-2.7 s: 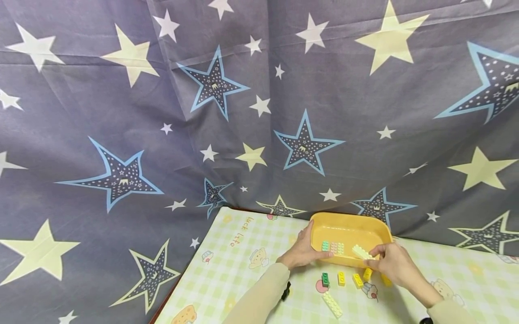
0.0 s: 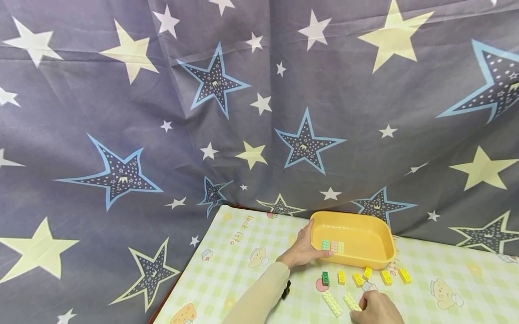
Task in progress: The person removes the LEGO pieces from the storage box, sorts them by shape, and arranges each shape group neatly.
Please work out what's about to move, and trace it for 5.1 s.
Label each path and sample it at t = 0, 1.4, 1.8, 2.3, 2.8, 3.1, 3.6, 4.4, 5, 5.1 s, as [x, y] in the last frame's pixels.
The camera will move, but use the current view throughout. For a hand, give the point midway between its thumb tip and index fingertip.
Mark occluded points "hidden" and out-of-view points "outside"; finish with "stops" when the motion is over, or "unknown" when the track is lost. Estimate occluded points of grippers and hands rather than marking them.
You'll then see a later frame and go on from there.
right hand: [349, 312] [356, 259] [348, 249] [338, 245] [332, 244] [329, 246] [336, 245] [337, 250] [341, 248] [343, 248]

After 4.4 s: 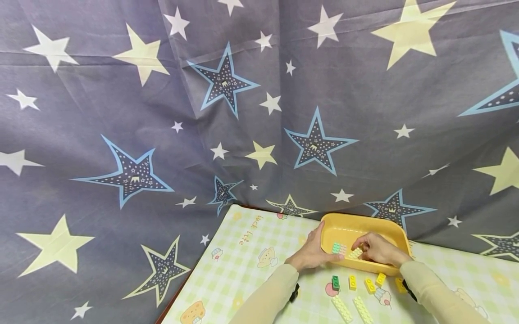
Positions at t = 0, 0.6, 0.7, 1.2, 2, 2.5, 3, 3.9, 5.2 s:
long pale yellow LEGO brick: [354, 254] [357, 252] [358, 251] [364, 251] [371, 251] [375, 255] [379, 265] [383, 291] hidden
right hand: [348, 253] [352, 252] [355, 252] [360, 254] [365, 254] [371, 259] [376, 271] [376, 295] unknown

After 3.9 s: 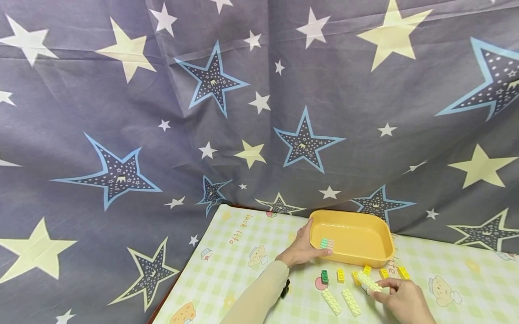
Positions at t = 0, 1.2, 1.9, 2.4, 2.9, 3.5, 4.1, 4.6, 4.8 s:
long pale yellow LEGO brick: [369, 283] hidden hidden [372, 304] stops

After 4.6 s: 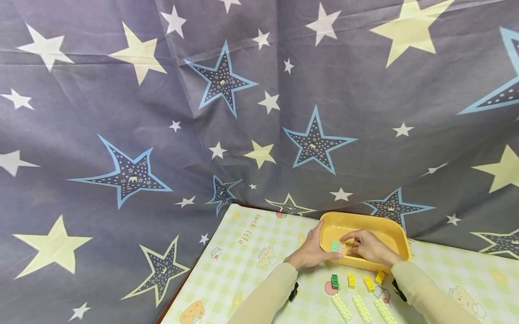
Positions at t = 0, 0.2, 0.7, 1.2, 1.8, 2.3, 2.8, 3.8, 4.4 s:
long pink LEGO brick: [341, 248] [342, 249] [342, 249] [346, 251] [347, 251] [349, 249] [352, 246] [371, 246] [383, 262]
right hand: [336, 246] [335, 247] [333, 247] [340, 249] [341, 250] [344, 249] [349, 248] [369, 250] [382, 267]

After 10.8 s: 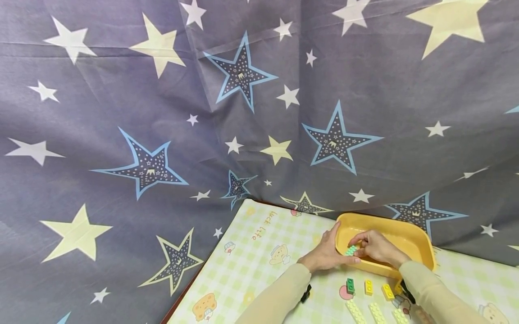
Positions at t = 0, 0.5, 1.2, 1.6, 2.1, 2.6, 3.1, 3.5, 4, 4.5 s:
long mint green LEGO brick: [351, 251] [351, 252] [354, 247] [358, 245] [364, 245] [369, 246] [377, 250] [384, 252] [392, 256] [404, 262]
right hand: [344, 249] [347, 250] [351, 246] [354, 245] [360, 245] [366, 247] [374, 251] [381, 253] [390, 259] [403, 264]

